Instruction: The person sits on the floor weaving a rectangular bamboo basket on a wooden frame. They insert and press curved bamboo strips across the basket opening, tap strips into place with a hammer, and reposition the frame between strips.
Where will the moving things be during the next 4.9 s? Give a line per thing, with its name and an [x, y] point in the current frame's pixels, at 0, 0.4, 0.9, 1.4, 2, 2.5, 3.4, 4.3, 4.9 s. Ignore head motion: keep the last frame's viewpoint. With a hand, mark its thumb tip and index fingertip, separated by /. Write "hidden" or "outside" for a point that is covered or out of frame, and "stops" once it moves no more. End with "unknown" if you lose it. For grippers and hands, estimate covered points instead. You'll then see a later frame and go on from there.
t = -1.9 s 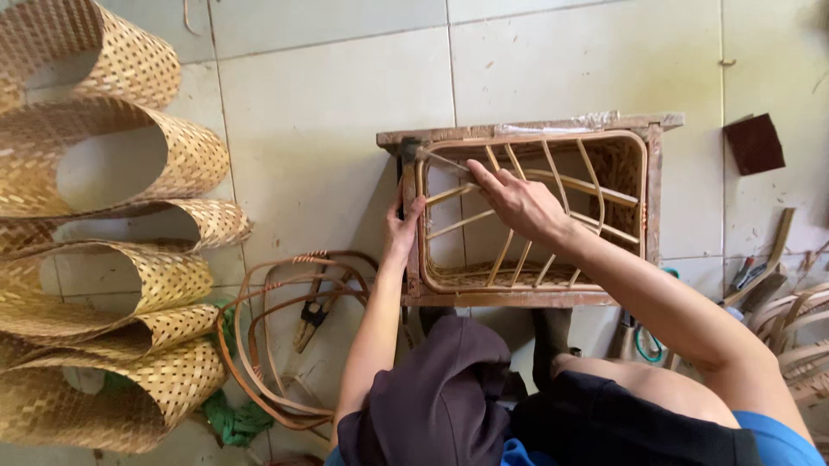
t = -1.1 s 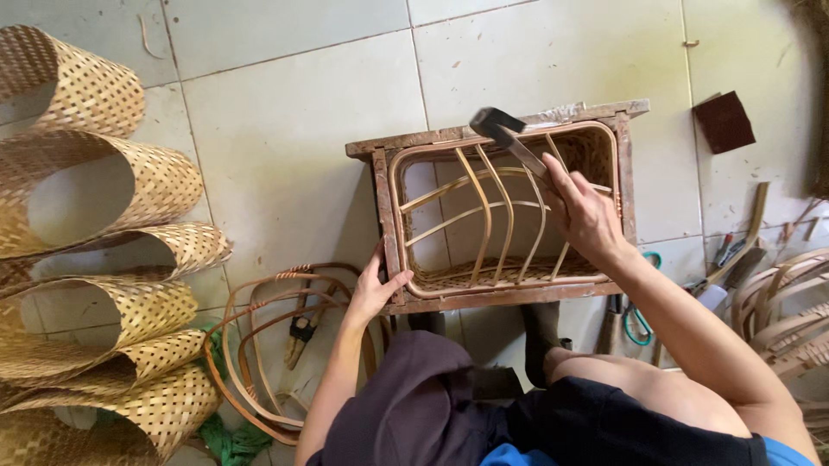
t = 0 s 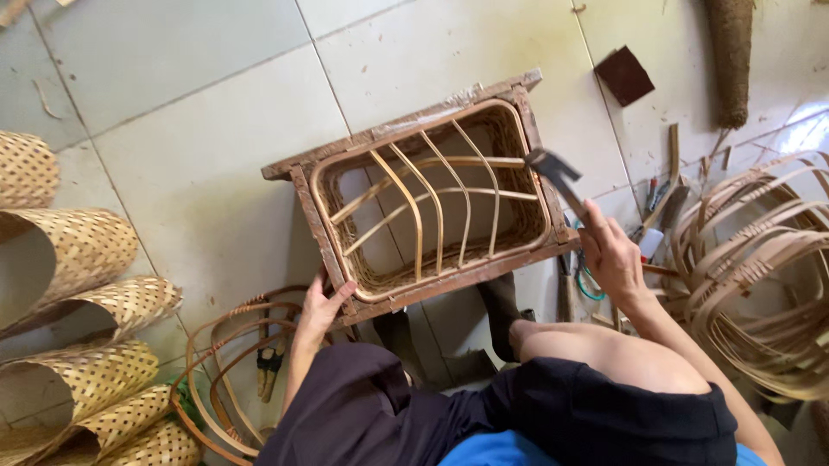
hammer with wooden handle: [571, 201] [565, 272] [447, 286] [383, 226] [618, 132] [589, 184] [586, 195] [548, 169] [519, 150]
brown wooden frame with basket: [427, 205] [436, 199] [445, 193] [442, 189] [432, 203] [426, 211] [223, 81] [146, 89] [159, 77]
left hand: [354, 284]/[332, 259] [325, 267]/[333, 258] [317, 262]/[332, 259] [350, 264]/[335, 248] [372, 257]/[333, 229] [537, 260]/[564, 242] [344, 174]/[353, 164] [221, 227]/[230, 196] [419, 148]/[440, 103]
right hand: [585, 230]/[591, 198] [583, 299]/[579, 271] [492, 290]/[451, 271] [413, 235]/[384, 211] [604, 167]/[623, 150] [574, 212]/[597, 189] [582, 248]/[574, 247] outside [514, 222]/[520, 222]

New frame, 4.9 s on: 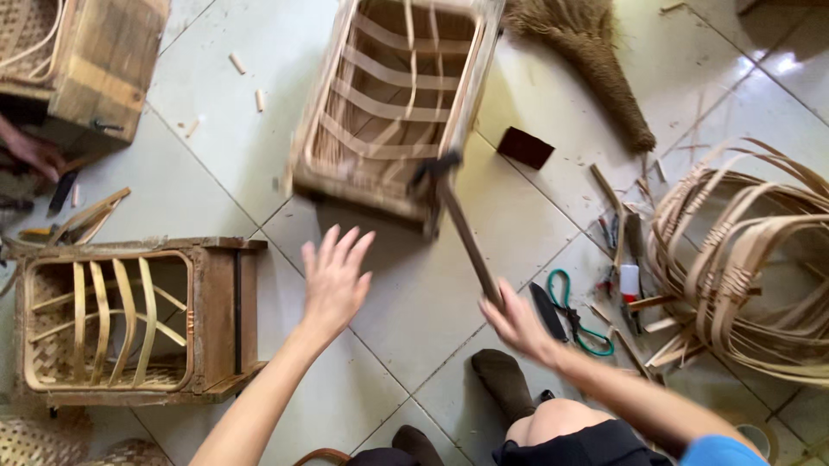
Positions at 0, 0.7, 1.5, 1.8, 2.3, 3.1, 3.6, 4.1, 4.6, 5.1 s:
hammer with wooden handle: [464, 233] [558, 131] [543, 185] [518, 291] [579, 301] outside outside outside hidden hidden
weathered wooden frame with basket: [395, 97] [401, 152] [371, 140] [378, 174] [385, 183] [409, 232] [410, 229] [410, 241] [412, 275] [402, 282]
bunch of curved bamboo strips: [395, 97] [395, 97] [395, 97] [395, 97] [395, 97] [395, 97] [395, 97] [395, 97] [403, 283] [406, 271]
left hand: [366, 277]/[365, 236] [445, 273]/[429, 229] [409, 253]/[374, 225] [368, 228]/[323, 216] [435, 262]/[425, 232] [453, 306]/[435, 279] [457, 301]/[442, 274] [473, 329]/[460, 312] [447, 350]/[443, 351] [389, 302]/[324, 302]
right hand: [484, 304]/[491, 300] [545, 187]/[547, 194] [538, 243]/[543, 242] [547, 353]/[550, 344] [572, 342]/[571, 343] outside outside outside [396, 365]/[411, 335] [366, 325]/[378, 305]

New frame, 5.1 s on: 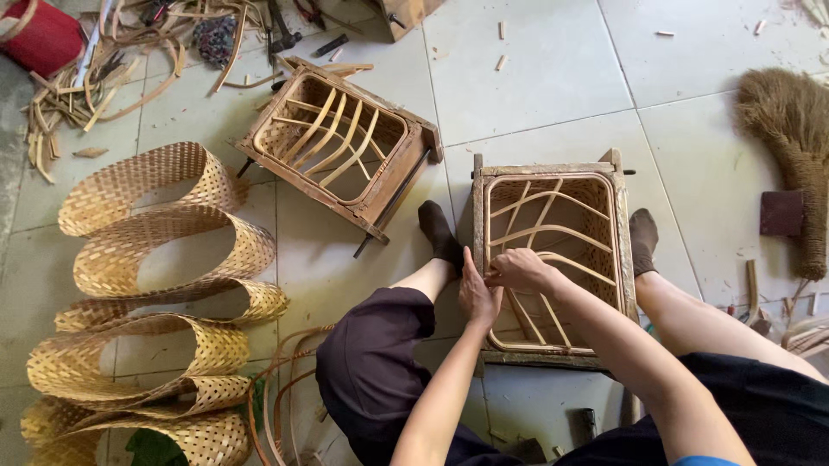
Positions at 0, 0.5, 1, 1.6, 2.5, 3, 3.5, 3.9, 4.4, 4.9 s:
bunch of curved bamboo strips: [557, 256] [574, 243] [568, 249] [584, 296] [555, 269] [573, 235] [529, 264] [538, 266] [528, 263] [535, 266]
left hand: [507, 278]/[462, 245] [498, 282]/[470, 261] [500, 287]/[471, 266] [497, 284]/[470, 264] [497, 292]/[469, 271] [500, 294]/[471, 273] [493, 277]/[466, 267] [487, 277]/[465, 267] [493, 277]/[467, 269] [560, 257]/[545, 228]
right hand: [481, 282]/[497, 275] [494, 258]/[503, 242] [493, 262]/[487, 250] [527, 257]/[534, 253] [555, 207]/[562, 220] [550, 192]/[549, 205] [510, 200]/[519, 214] [515, 208]/[517, 221] [489, 213]/[491, 221] [480, 218]/[483, 191]

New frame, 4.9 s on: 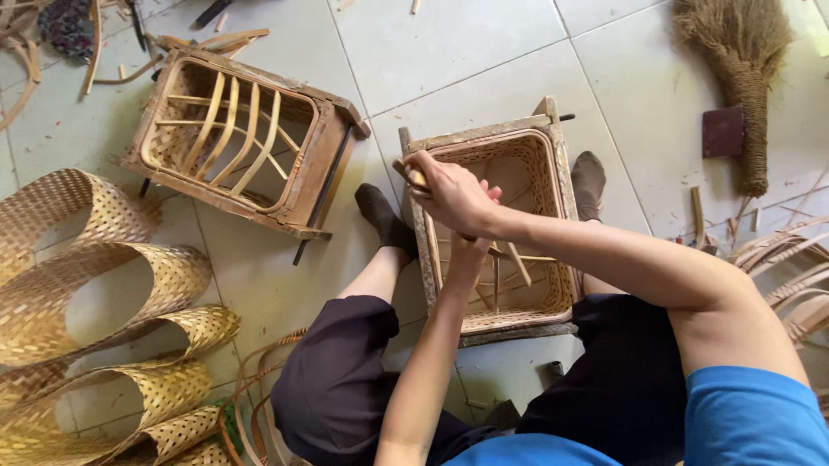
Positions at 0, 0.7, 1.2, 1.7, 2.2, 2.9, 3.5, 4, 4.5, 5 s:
bunch of curved bamboo strips: [479, 233] [380, 213] [403, 146] [299, 26] [229, 28] [229, 28] hidden hidden hidden hidden
pair of long bamboo strips: hidden [479, 254] [479, 254] [479, 254] [479, 254] [483, 234] [493, 239] [455, 224] [468, 224] [459, 233]
left hand: [502, 219]/[485, 188] [378, 195]/[381, 186] [398, 176]/[381, 160] [414, 235]/[388, 211] [405, 213]/[392, 206] [438, 245]/[412, 211] [442, 241]/[413, 210] [442, 243]/[413, 211] [443, 243]/[414, 212] [448, 236]/[413, 209]
right hand: [412, 194]/[410, 162] [430, 240]/[406, 203] [461, 138]/[443, 114] [330, 55]/[321, 16] [502, 162]/[498, 160] [483, 214]/[489, 213] [489, 217]/[496, 215] [447, 230]/[461, 217] [453, 236]/[459, 229] [449, 243]/[450, 243]

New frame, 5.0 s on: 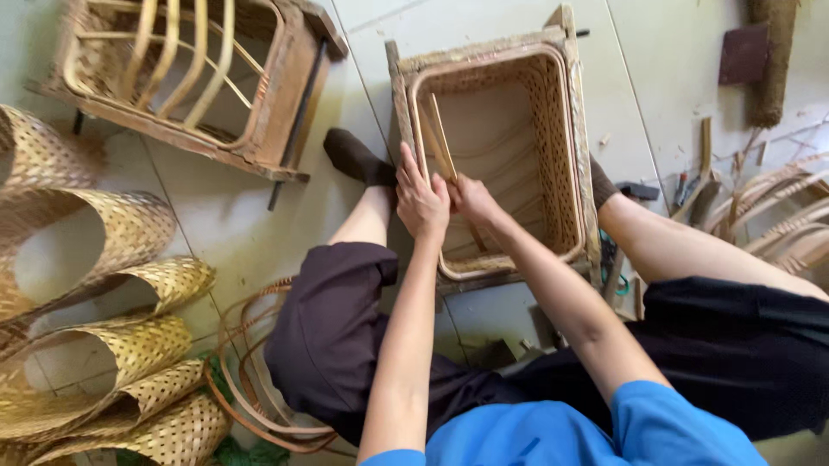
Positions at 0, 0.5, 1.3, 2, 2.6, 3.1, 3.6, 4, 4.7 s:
pair of long bamboo strips: [449, 168] [449, 172] [522, 85] [662, 145] stops
bunch of short bamboo strips: [508, 188] [508, 188] [508, 188] [508, 188] [509, 212] [490, 215] [489, 185] [483, 188] [472, 184]
left hand: [437, 173]/[399, 142] [432, 164]/[400, 143] [415, 170]/[389, 153] [426, 172]/[392, 156] [428, 169]/[394, 152] [425, 171]/[391, 155] [422, 174]/[388, 158] [422, 175]/[388, 159] [423, 188]/[389, 158]
right hand: [438, 181]/[438, 180] [446, 183]/[446, 190] [533, 108]/[505, 117] [467, 227]/[456, 210] [481, 239]/[481, 234] [466, 209]/[462, 205] [459, 182]/[458, 172] [457, 187]/[454, 176] [456, 191]/[443, 185]

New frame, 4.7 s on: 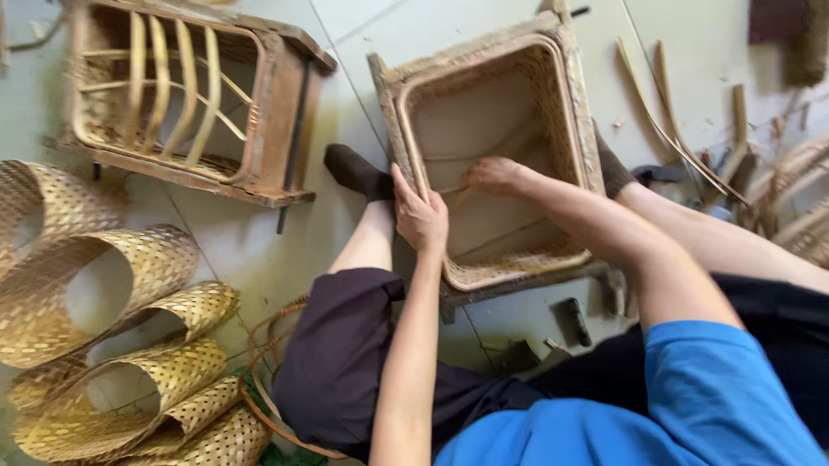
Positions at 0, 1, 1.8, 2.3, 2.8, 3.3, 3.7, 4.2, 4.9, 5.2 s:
weathered wooden frame with basket: [490, 162] [490, 162] [490, 162] [490, 162] [490, 162] [490, 162] [490, 162] [486, 151] [437, 195] [447, 204]
bunch of short bamboo strips: [477, 181] [497, 194] [638, 118] stops
thin bamboo rim strip: hidden [571, 150] [571, 150] [562, 152] [558, 147] [554, 169] [608, 166] [722, 31] [723, 72] [723, 72]
left hand: [428, 189]/[389, 164] [432, 175]/[390, 155] [604, 249]/[554, 254] [601, 251]/[550, 253] [544, 207]/[527, 212] [465, 175]/[437, 168] [410, 176]/[419, 167] [536, 254]/[550, 235] [471, 312]/[474, 298] [428, 227]/[432, 193]
right hand: [465, 186]/[450, 182] [483, 208]/[482, 197] [547, 170]/[555, 168] [536, 203]/[542, 190] [539, 208]/[552, 195] [538, 246]/[552, 238] [632, 159]/[615, 140] [659, 152]/[663, 134] [639, 240]/[646, 223] [589, 264]/[595, 237]

